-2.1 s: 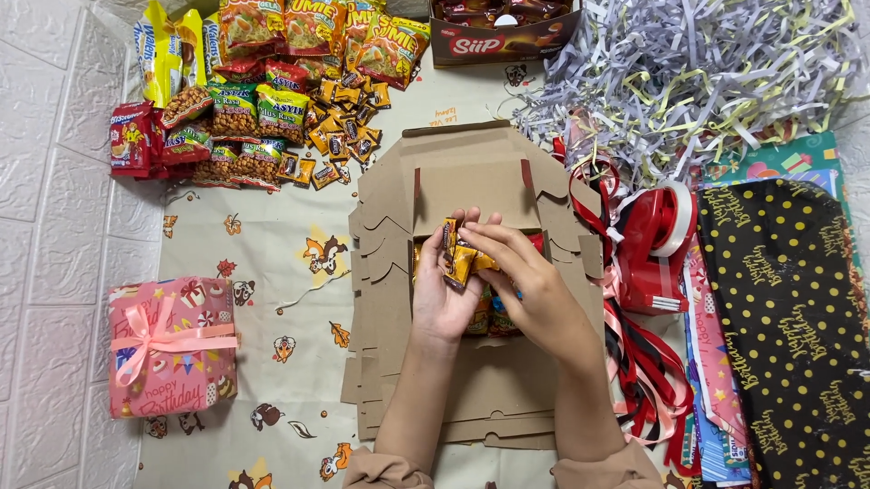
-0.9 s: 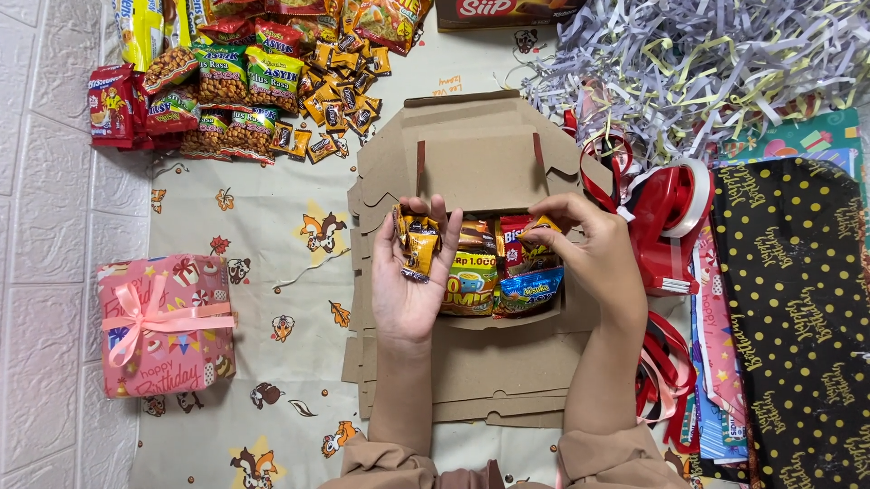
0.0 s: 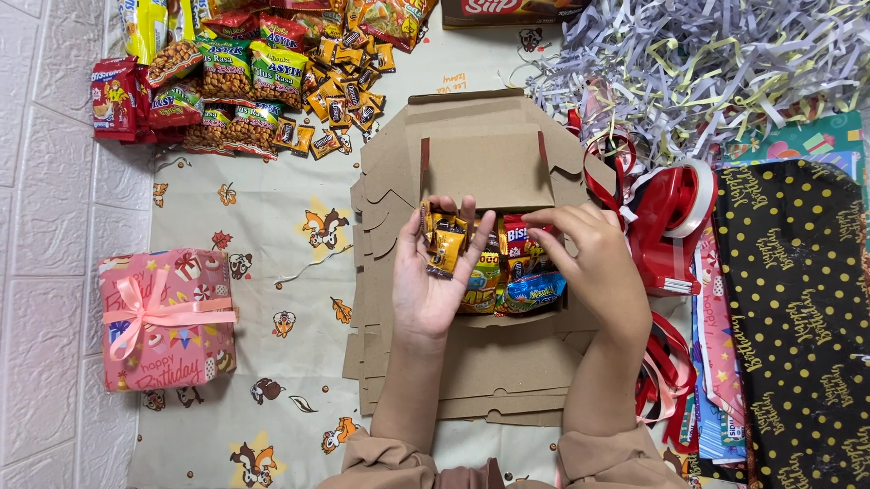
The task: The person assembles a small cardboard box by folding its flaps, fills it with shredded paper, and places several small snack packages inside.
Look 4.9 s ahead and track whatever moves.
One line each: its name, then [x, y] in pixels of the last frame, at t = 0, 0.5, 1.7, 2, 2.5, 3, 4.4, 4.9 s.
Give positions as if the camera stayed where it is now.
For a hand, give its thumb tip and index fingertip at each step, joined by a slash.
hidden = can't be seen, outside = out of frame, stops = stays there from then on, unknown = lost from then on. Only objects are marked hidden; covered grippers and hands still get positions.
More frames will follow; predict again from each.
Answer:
handful of orange wrapped candies: [444, 242] [473, 249] [437, 233] [439, 235] [440, 234] [466, 232] [444, 228] [446, 229]
small orange wrapped candy: hidden [482, 254] [536, 247] [517, 250] [512, 253] hidden hidden hidden
left hand: [419, 215]/[431, 201] [456, 215]/[469, 212] [413, 215]/[423, 208] [416, 216]/[427, 207] [417, 215]/[428, 208] [443, 212]/[455, 202] [426, 213]/[437, 203] [428, 213]/[440, 203]
right hand: [526, 238]/[520, 226] [475, 272]/[483, 238] [529, 258]/[530, 239] [508, 273]/[510, 247] [511, 265]/[511, 250] [499, 245]/[504, 215] [529, 249]/[519, 248] [526, 244]/[515, 244]

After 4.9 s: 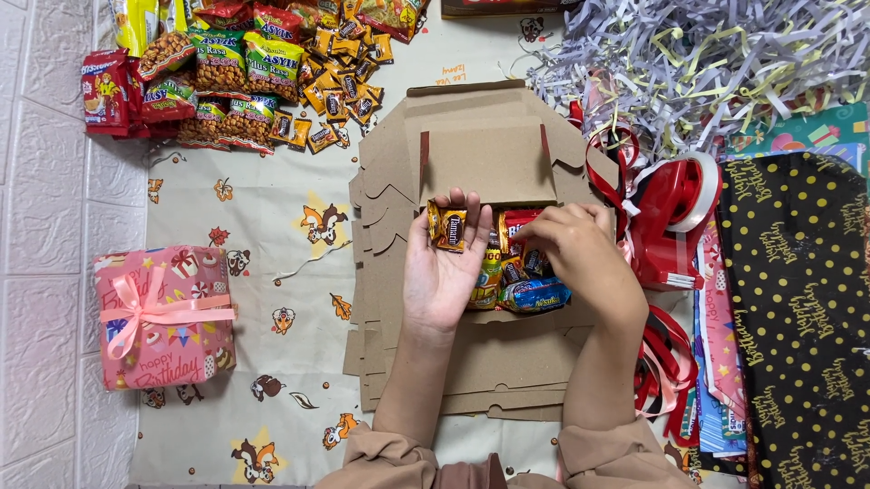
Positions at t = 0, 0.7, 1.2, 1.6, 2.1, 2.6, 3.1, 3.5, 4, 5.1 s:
handful of orange wrapped candies: [447, 227] [476, 236] [441, 229] [430, 227] [440, 229] [487, 228] [453, 226] [440, 223] [493, 250] [535, 269]
yellow So Yumie snack packet: [484, 278] [484, 278] [484, 278] [484, 278] [484, 278] [484, 278] [484, 278] [460, 279] stops
left hand: [429, 210]/[440, 200] [456, 215]/[470, 207] [424, 214]/[433, 206] [414, 213]/[421, 204] [424, 213]/[433, 204] [459, 209]/[479, 205] [440, 210]/[467, 216] [426, 219]/[430, 188] [491, 240]/[474, 179] [461, 233]/[458, 200]
right hand: [528, 241]/[517, 242] [510, 249]/[515, 216] [538, 314]/[540, 270] [518, 282]/[525, 265] [527, 290]/[531, 270] [524, 247]/[529, 210] [498, 258]/[496, 234] [479, 274]/[474, 270] [506, 267]/[496, 256] [541, 258]/[540, 254]

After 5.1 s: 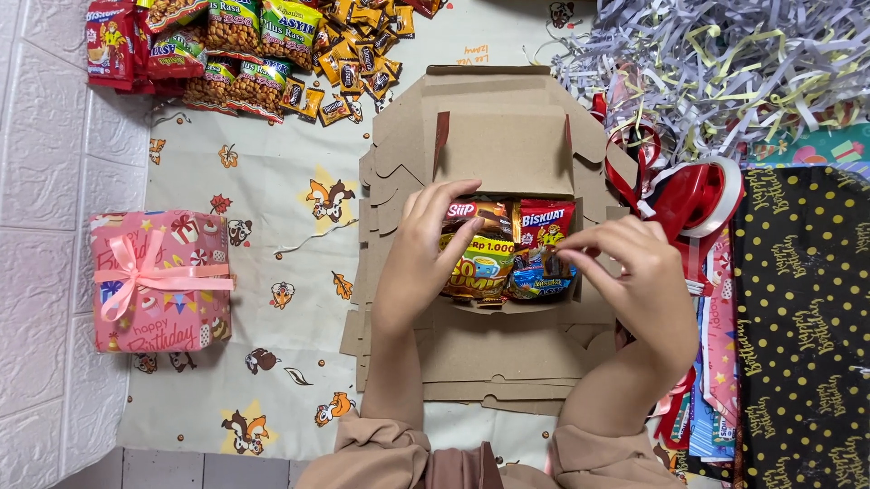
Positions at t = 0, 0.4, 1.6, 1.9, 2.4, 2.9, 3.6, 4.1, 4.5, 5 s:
small cardboard box with floral lid: [504, 220] [504, 220] [504, 220] [514, 215] [510, 236] [505, 247] [504, 252] [498, 251] [503, 254] [505, 256]
left hand: [481, 221]/[480, 186] [489, 234]/[490, 197] [426, 176]/[419, 155] [411, 170]/[427, 148] [424, 201]/[442, 182] [430, 239]/[415, 199] [416, 238]/[412, 203] [414, 236]/[413, 204] [415, 236]/[412, 203] [424, 246]/[424, 203]
right hand: [559, 253]/[558, 249] [530, 290]/[527, 284] [573, 220]/[574, 192] [581, 218]/[602, 170] [489, 256]/[498, 216] [438, 249]/[443, 238] [431, 277]/[440, 276] [440, 265]/[441, 266] [413, 275]/[434, 292] [420, 299]/[438, 304]

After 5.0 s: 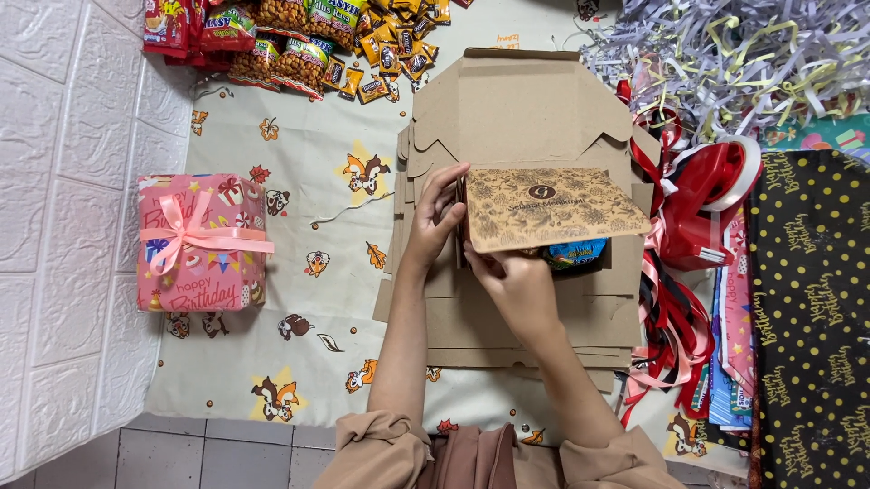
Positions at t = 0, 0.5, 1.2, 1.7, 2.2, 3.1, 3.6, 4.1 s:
left hand: [467, 205]/[467, 166] [466, 204]/[474, 174] [468, 205]/[475, 176] [468, 206]/[476, 176] [466, 204]/[475, 175] [472, 215]/[476, 174] [455, 217]/[468, 177] [481, 219]/[474, 177]
right hand: [465, 252]/[480, 259] [588, 235]/[622, 226] [615, 226]/[622, 233] [608, 233]/[623, 224] [619, 223]/[627, 222] [615, 236]/[624, 215] [646, 234]/[631, 200] [613, 240]/[627, 206]

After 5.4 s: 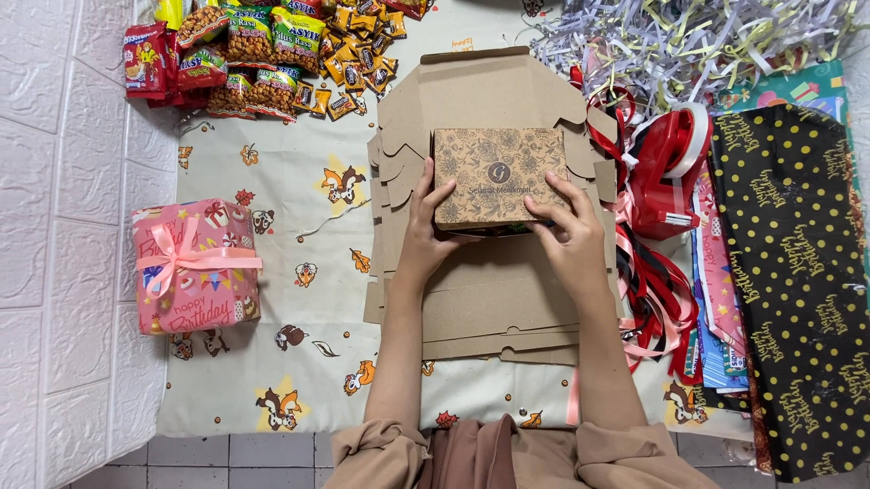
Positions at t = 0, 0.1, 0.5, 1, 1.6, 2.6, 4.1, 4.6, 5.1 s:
left hand: [484, 242]/[456, 181] [483, 239]/[457, 184] [483, 236]/[452, 183] [476, 232]/[451, 178] [479, 232]/[459, 182] [481, 231]/[458, 182] [484, 235]/[429, 168] [486, 234]/[416, 167] [487, 232]/[430, 167]
right hand: [527, 224]/[526, 205] [527, 224]/[528, 205] [485, 235]/[481, 208] [460, 216]/[453, 207] [491, 222]/[470, 209] [533, 235]/[554, 186] [532, 217]/[524, 206] [577, 163]/[587, 145] [548, 204]/[564, 179]

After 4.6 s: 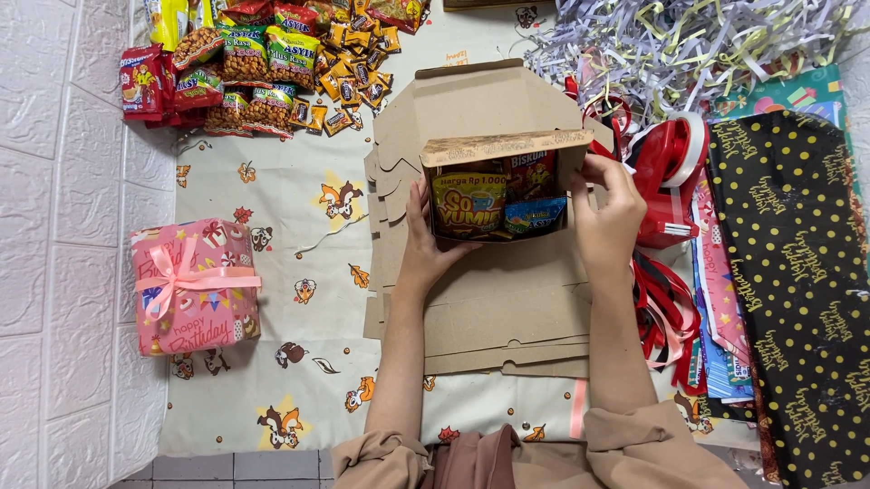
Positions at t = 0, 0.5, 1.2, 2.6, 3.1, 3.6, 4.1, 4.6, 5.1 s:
blue snack packet: [534, 215] [534, 215] [519, 203] [528, 197] [525, 195] [523, 200] [518, 196] [527, 201] [527, 201]
right hand: [571, 176]/[581, 159] [543, 217]/[558, 193] [524, 218]/[523, 193] [528, 233]/[523, 232] [530, 225]/[528, 224] [505, 229]/[501, 220] [500, 224]/[504, 221] [544, 209]/[547, 202] [577, 177]/[581, 170]

